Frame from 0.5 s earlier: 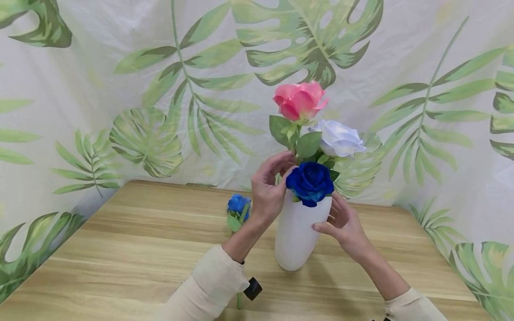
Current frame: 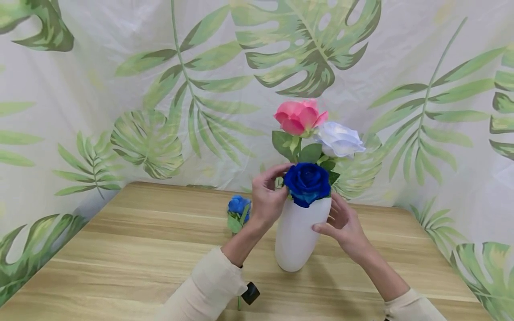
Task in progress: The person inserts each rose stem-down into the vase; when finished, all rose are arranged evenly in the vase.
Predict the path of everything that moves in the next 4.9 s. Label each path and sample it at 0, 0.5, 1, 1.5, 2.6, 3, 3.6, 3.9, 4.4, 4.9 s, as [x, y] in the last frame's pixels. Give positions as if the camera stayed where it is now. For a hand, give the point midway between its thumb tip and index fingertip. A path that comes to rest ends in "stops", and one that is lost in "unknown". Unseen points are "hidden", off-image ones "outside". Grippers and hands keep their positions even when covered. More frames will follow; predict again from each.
pink rose: [300, 121] [301, 121] [300, 121] [298, 121] [300, 132] stops
left hand: [283, 172] [282, 168] [278, 157] [283, 154] [273, 166] [254, 178] [223, 219] [223, 223] [229, 226] [231, 220]

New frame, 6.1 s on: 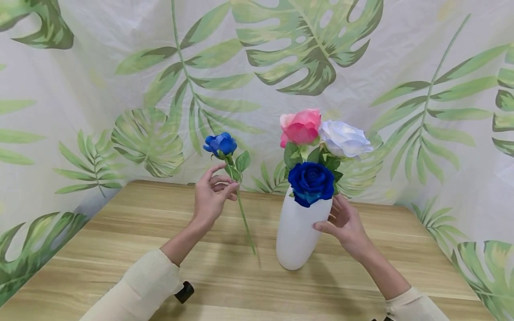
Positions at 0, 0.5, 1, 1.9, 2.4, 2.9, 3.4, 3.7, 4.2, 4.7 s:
lighter blue rose: [221, 149] [205, 127] [198, 122] [158, 131] [154, 131] [148, 125] [160, 125] [153, 125] [177, 116] [195, 106]
left hand: [224, 173] [215, 156] [211, 146] [181, 143] [181, 145] [179, 143] [192, 144] [189, 144] [209, 141] [222, 137]

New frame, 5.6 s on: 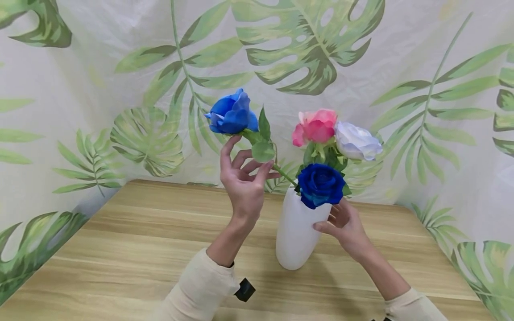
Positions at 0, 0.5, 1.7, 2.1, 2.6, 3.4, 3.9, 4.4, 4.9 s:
lighter blue rose: [232, 117] [243, 116] [253, 120] [259, 117] [273, 119] [282, 119] [286, 125] [288, 130] [289, 133]
left hand: [250, 148] [256, 149] [262, 146] [268, 146] [273, 153] [277, 152] [281, 157] [283, 160] [283, 164]

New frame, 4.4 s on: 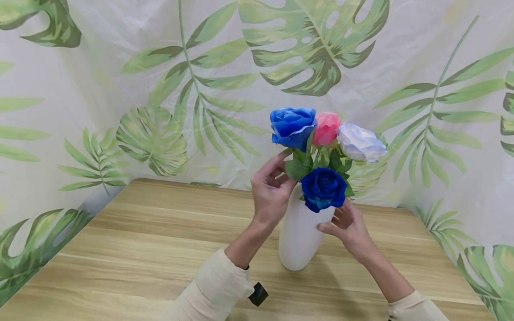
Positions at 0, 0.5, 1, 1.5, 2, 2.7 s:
lighter blue rose: [293, 130] [294, 134] [285, 125] [276, 113] [293, 125] [303, 131]
left hand: [287, 160] [288, 164] [280, 156] [274, 143] [286, 155] [291, 164]

